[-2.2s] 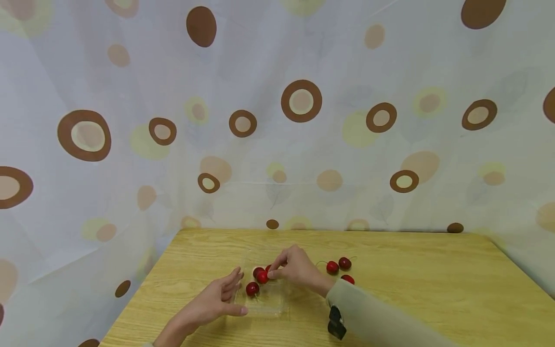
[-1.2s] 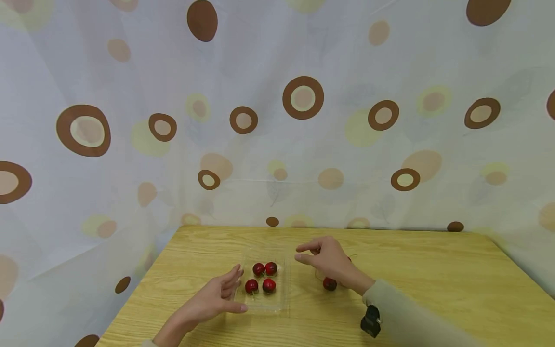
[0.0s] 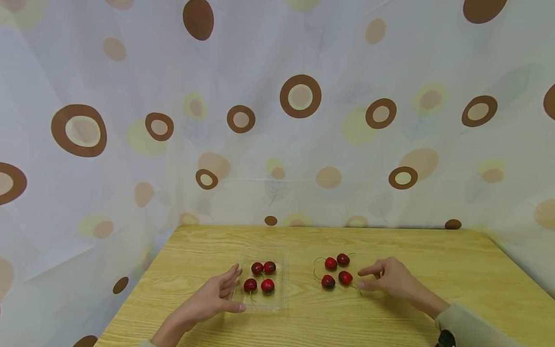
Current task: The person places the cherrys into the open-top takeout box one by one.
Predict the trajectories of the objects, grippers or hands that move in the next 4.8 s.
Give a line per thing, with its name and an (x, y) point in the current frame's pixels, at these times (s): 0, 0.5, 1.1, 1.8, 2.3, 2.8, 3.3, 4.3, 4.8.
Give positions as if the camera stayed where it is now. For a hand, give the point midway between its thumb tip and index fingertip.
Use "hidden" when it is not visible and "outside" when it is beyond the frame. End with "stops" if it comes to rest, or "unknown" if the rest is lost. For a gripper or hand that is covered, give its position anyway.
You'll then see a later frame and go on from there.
red cherry: (345, 278) (345, 278) (345, 278) (345, 277) (342, 268) (325, 262) (301, 261) (259, 268) (256, 269)
right hand: (361, 275) (362, 282) (360, 285) (362, 281) (358, 271) (343, 264) (321, 262) (280, 267) (277, 267)

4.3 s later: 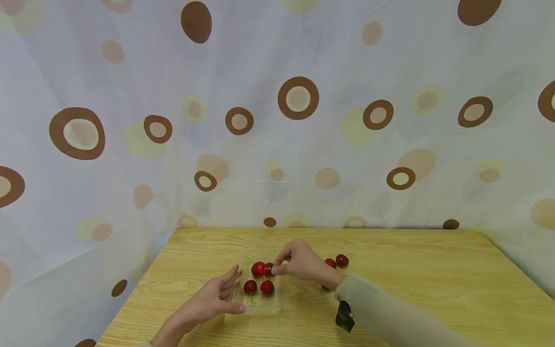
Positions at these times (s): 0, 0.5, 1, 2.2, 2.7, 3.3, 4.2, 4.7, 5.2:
right hand: (279, 268) (276, 268) (274, 271) (325, 248) (353, 249) (356, 249) (354, 253) (357, 255) (360, 253)

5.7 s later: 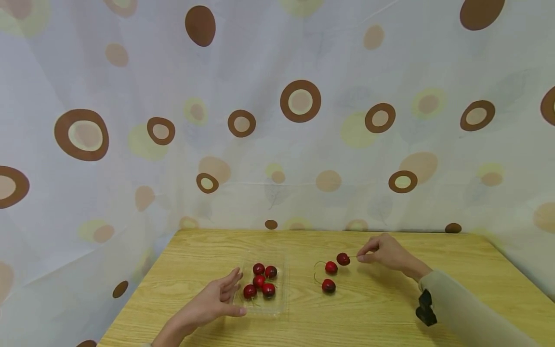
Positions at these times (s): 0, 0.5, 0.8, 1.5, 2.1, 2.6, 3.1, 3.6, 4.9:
dark red cherry: (343, 258) (326, 263) (312, 266) (277, 279) (259, 287) (254, 290) (252, 293) (256, 301) (272, 306)
right hand: (360, 254) (345, 257) (331, 261) (298, 271) (280, 278) (275, 282) (274, 285) (274, 286) (324, 266)

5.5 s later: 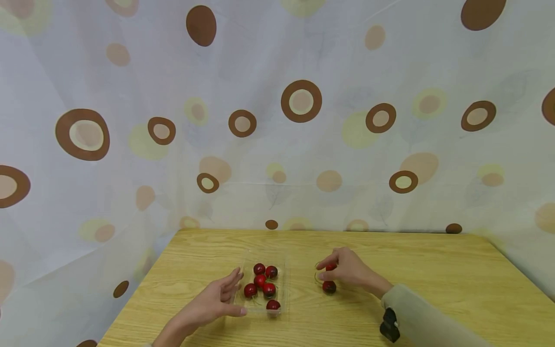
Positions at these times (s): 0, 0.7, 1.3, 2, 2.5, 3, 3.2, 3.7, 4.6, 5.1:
dark red cherry: (330, 286) (330, 286) (329, 286) (329, 283) (326, 280) (319, 279) (314, 277) (297, 273) (260, 283) (254, 289)
right hand: (321, 269) (319, 271) (319, 272) (323, 268) (322, 264) (318, 263) (313, 260) (297, 257) (262, 268) (256, 274)

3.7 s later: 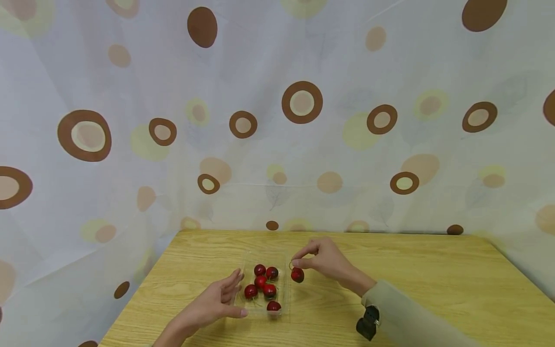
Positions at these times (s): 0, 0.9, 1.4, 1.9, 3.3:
dark red cherry: (297, 275) (261, 285) (255, 290) (260, 301) (260, 301)
right hand: (298, 259) (263, 269) (257, 275) (271, 262) (337, 251)

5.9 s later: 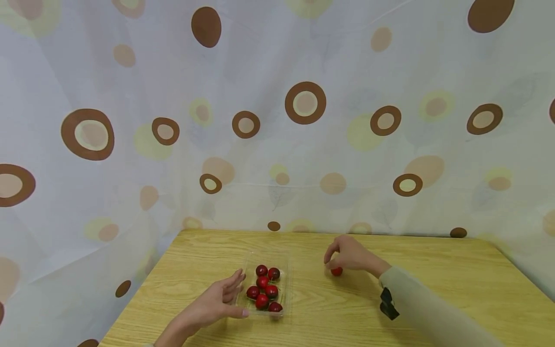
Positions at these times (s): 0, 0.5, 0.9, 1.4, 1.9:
red cherry: (336, 271) (340, 271) (345, 271) (335, 271) (314, 270)
right hand: (330, 262) (346, 261) (360, 266) (354, 262) (335, 262)

